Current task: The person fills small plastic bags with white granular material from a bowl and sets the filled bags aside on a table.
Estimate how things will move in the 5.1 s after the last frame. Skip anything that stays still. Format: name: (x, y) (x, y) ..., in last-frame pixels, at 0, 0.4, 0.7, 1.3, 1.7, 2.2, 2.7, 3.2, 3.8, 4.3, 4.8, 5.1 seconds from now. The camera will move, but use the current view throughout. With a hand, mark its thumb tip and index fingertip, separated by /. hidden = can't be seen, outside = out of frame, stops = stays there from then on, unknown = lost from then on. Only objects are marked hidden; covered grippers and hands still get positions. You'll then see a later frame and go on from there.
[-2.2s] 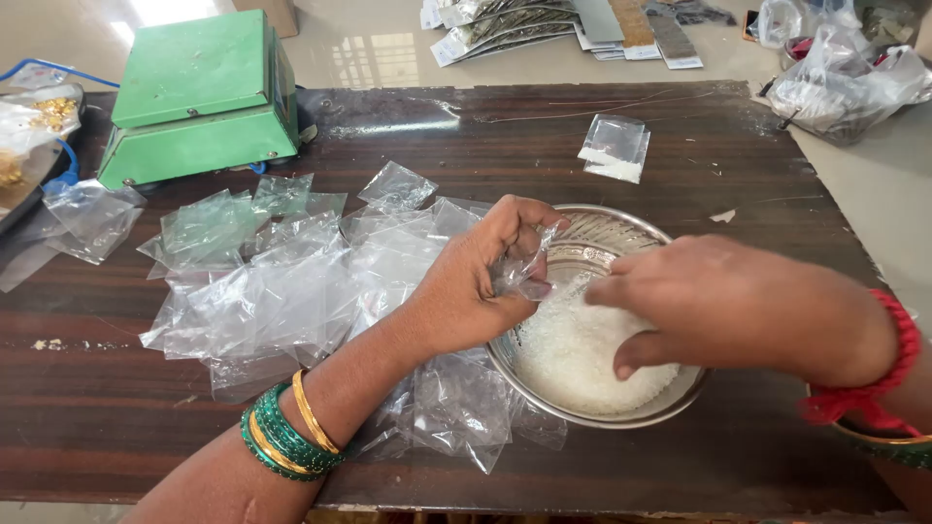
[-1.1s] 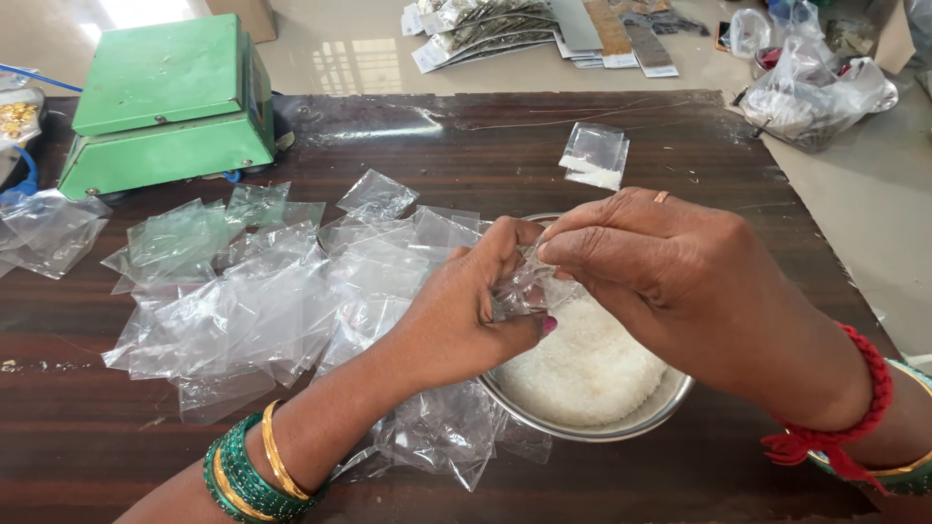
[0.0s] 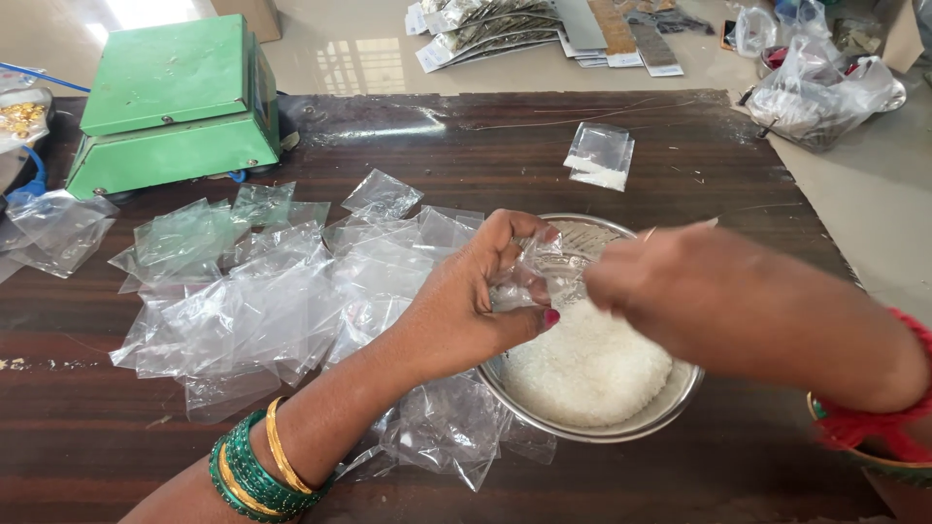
small clear plastic bag: (530, 274) (532, 271) (532, 259) (517, 211) (531, 246) (566, 276) (560, 281) (568, 270) (559, 236) (556, 234) (624, 147) (616, 180)
left hand: (554, 322)/(550, 240) (563, 312)/(549, 239) (535, 260)/(564, 246) (490, 209)/(540, 203) (540, 281)/(559, 233) (548, 308)/(559, 304) (541, 321)/(571, 294) (546, 292)/(569, 296) (536, 254)/(571, 258) (547, 286)/(554, 265) (379, 157)/(373, 145) (435, 226)/(419, 199)
right hand: (616, 308)/(613, 302) (602, 249)/(554, 226) (589, 275)/(549, 248) (611, 378)/(593, 336) (645, 278)/(620, 269) (624, 272)/(589, 249) (627, 275)/(585, 247) (622, 287)/(607, 263) (601, 241)/(606, 244) (594, 223)/(608, 237) (650, 133)/(643, 130) (623, 176)/(627, 170)

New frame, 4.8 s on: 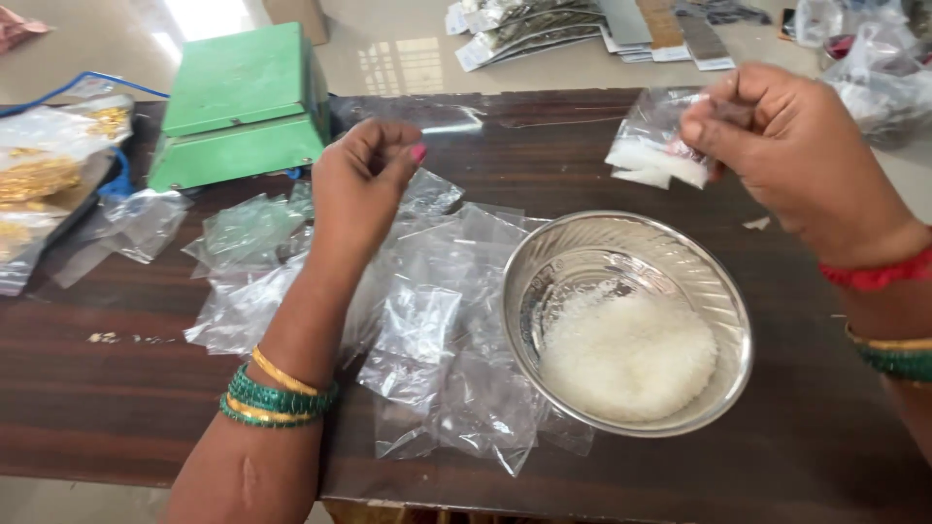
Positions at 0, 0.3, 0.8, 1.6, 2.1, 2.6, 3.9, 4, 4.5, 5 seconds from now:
small clear plastic bag: (663, 140) (654, 174) (643, 178) stops
small clear plastic bag: hidden (484, 233) (483, 221) (569, 181) (546, 269) (552, 283) (556, 286) (555, 287) (563, 284) (568, 297)
left hand: (418, 152)/(413, 140) (470, 220)/(455, 193) (459, 197)/(455, 190) (553, 236)/(563, 229) (549, 288)/(559, 268) (539, 293)/(564, 224) (558, 320)/(598, 199) (559, 322)/(592, 197) (578, 302)/(598, 254) (584, 323)/(595, 278)
right hand: (691, 125)/(684, 123) (662, 171)/(666, 164) (644, 167)/(657, 108) (602, 214)/(587, 238) (571, 308)/(552, 308) (566, 321)/(560, 308) (590, 342)/(533, 301) (603, 335)/(529, 288) (633, 318)/(569, 294) (641, 314)/(622, 298)

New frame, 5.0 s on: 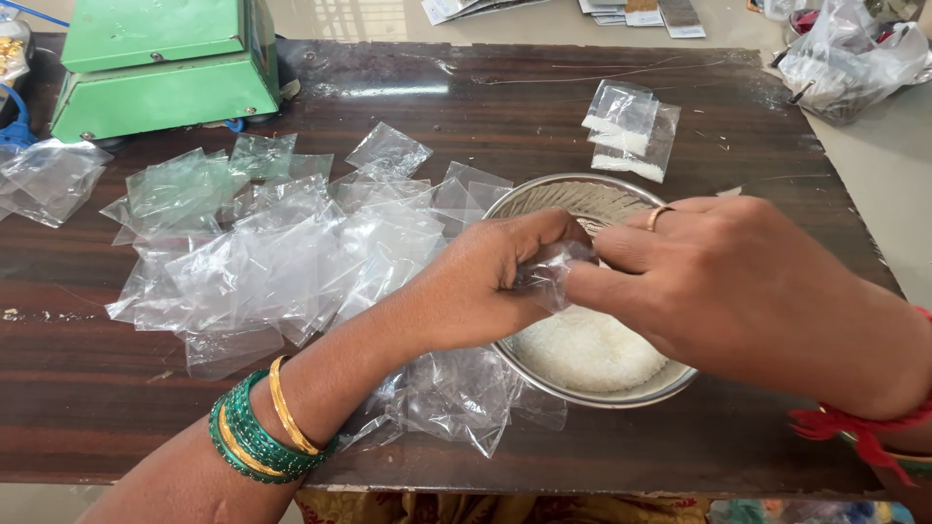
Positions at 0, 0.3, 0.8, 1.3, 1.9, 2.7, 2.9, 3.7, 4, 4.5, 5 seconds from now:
small clear plastic bag: (550, 277) (546, 261) (535, 241) (546, 257) (579, 273) (564, 254) (563, 250) (567, 248) (567, 257) (593, 248) (547, 209)
left hand: (566, 304)/(580, 256) (576, 304)/(589, 252) (564, 297)/(583, 239) (578, 297)/(588, 239) (620, 335)/(620, 272) (595, 314)/(613, 249) (593, 304)/(611, 248) (586, 296)/(602, 226) (602, 289)/(621, 239) (576, 257)/(562, 255) (576, 248)/(587, 221)
right hand: (628, 296)/(609, 279) (678, 281)/(664, 254) (620, 353)/(576, 336) (651, 271)/(626, 252) (723, 223)/(675, 204) (655, 327)/(630, 294) (648, 315)/(622, 310) (657, 251)/(582, 230) (626, 274)/(601, 243) (644, 254)/(644, 231) (606, 222)/(597, 217)

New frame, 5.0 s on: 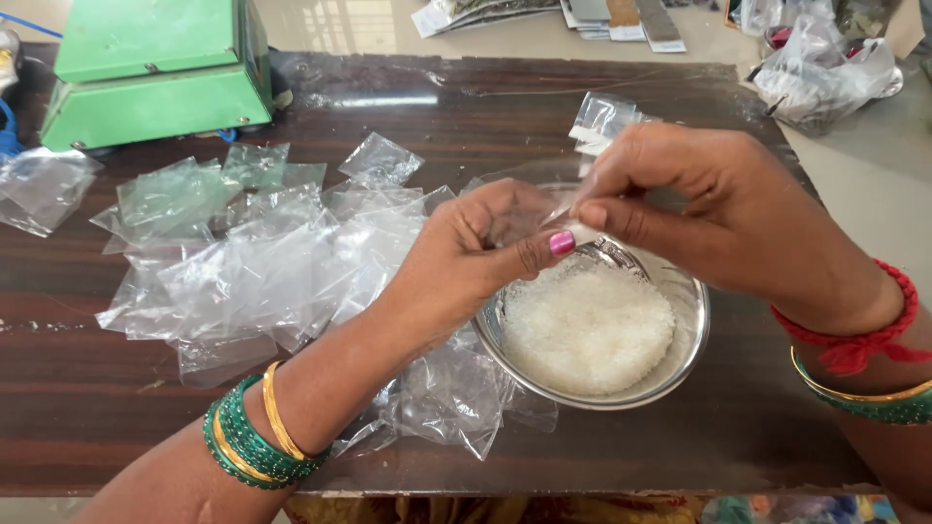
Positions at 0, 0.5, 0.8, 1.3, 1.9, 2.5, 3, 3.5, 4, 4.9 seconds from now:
small clear plastic bag: (536, 211) (566, 242) (648, 115) (629, 151) stops
small clear plastic bag: hidden hidden hidden (442, 228) (440, 182) (529, 209) (556, 189) (579, 303) (568, 298) (545, 258)
left hand: (565, 248)/(574, 223) (566, 267)/(557, 263) (412, 139)/(396, 116) (446, 216)/(435, 182) (417, 149)/(410, 147) (518, 191)/(512, 181) (521, 202)/(483, 235) (539, 293)/(528, 292) (532, 272)/(527, 282) (528, 245)/(502, 256)
right hand: (591, 222)/(583, 218) (583, 238)/(577, 233) (685, 81)/(689, 73) (661, 145)/(666, 88) (613, 155)/(599, 144) (573, 214)/(568, 207) (607, 174)/(594, 109) (575, 267)/(550, 264) (569, 262)/(556, 256) (573, 328)/(555, 268)

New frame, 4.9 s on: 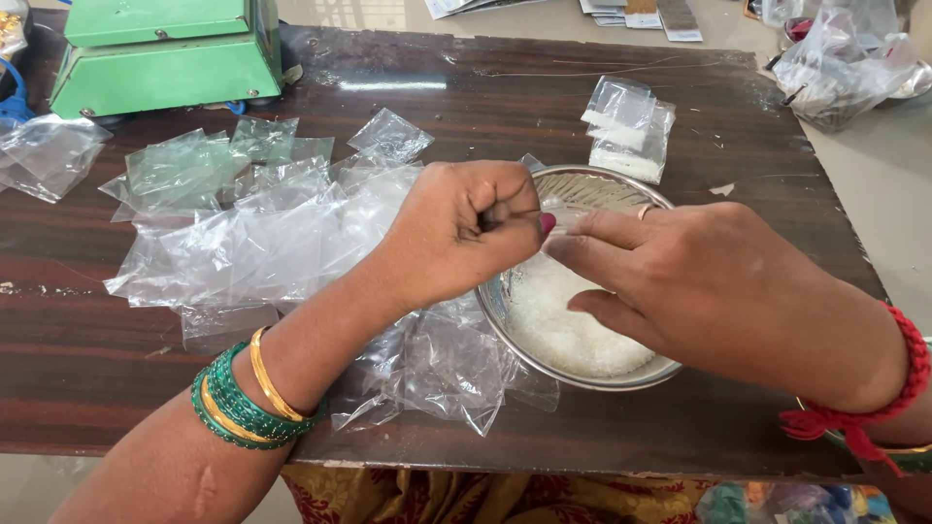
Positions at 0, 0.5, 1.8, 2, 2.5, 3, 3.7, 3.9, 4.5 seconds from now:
small clear plastic bag: (553, 240) (556, 269) (549, 233) (558, 231) (567, 236) (516, 213) (560, 225) (557, 224) (517, 194)
left hand: (536, 227)/(509, 238) (568, 305)/(611, 181) (568, 288)/(585, 148) (582, 289)/(586, 147) (596, 304)/(596, 157) (549, 234)/(567, 137) (568, 277)/(590, 162) (569, 277)/(591, 169) (512, 166)/(589, 89)
right hand: (579, 312)/(563, 250) (602, 320)/(525, 286) (643, 307)/(600, 305) (674, 234)/(657, 213) (640, 230)/(617, 198) (634, 331)/(604, 294) (656, 205)/(648, 173) (623, 224)/(592, 187) (633, 169)/(614, 144)

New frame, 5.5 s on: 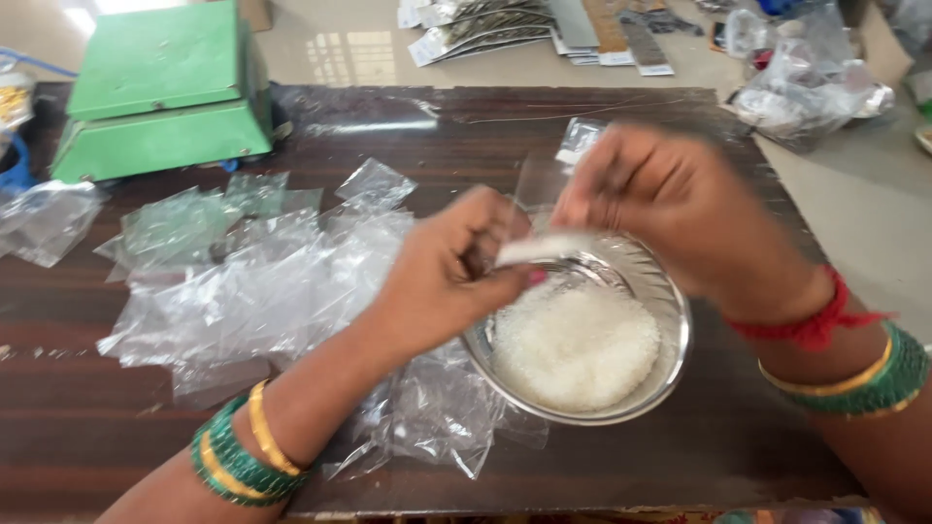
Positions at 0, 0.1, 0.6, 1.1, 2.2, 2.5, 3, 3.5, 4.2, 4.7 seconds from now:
small clear plastic bag: (550, 215) (624, 137) (602, 187) stops
small clear plastic bag: hidden hidden hidden hidden (431, 147) (511, 240) (512, 264) (516, 278) (537, 262) (512, 283)
small empty clear plastic bag: (374, 186) (374, 186) (374, 186) (374, 186) (374, 186) (374, 186) (374, 186) (374, 186) (451, 191) (462, 196)
left hand: (534, 279)/(520, 249) (512, 237)/(495, 193) (399, 222)/(413, 207) (301, 190)/(303, 182) (420, 183)/(421, 183) (499, 252)/(505, 253) (519, 264)/(482, 266) (513, 258)/(505, 254) (536, 276)/(519, 252) (529, 311)/(548, 251)
right hand: (581, 213)/(576, 210) (650, 120)/(648, 111) (622, 192)/(634, 150) (624, 143)/(580, 109) (549, 243)/(525, 161) (551, 245)/(540, 242) (539, 278)/(509, 224) (551, 298)/(545, 284) (568, 333)/(546, 289) (560, 344)/(526, 305)

